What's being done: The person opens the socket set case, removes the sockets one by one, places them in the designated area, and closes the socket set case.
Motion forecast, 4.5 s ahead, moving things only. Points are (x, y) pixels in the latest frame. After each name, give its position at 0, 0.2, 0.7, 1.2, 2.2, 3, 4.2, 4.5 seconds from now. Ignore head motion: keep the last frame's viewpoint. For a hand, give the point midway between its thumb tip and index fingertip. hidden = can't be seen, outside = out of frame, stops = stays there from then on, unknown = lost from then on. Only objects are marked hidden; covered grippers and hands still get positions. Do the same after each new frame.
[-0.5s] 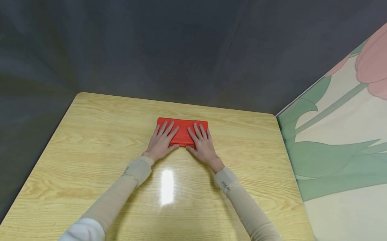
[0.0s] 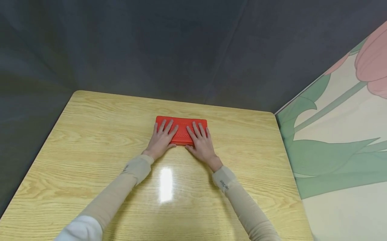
left hand: (181, 136) (182, 136) (183, 136) (186, 136) (184, 135) (186, 141) (186, 117) (185, 104)

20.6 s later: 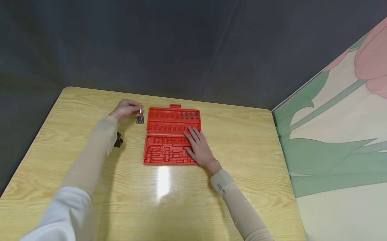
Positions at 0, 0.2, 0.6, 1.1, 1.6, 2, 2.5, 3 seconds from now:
small metal bit socket: (141, 111) (132, 117) (133, 121) stops
left hand: (147, 107) (138, 112) (138, 117) (139, 117) (139, 116) (168, 106) (185, 113) (188, 113)

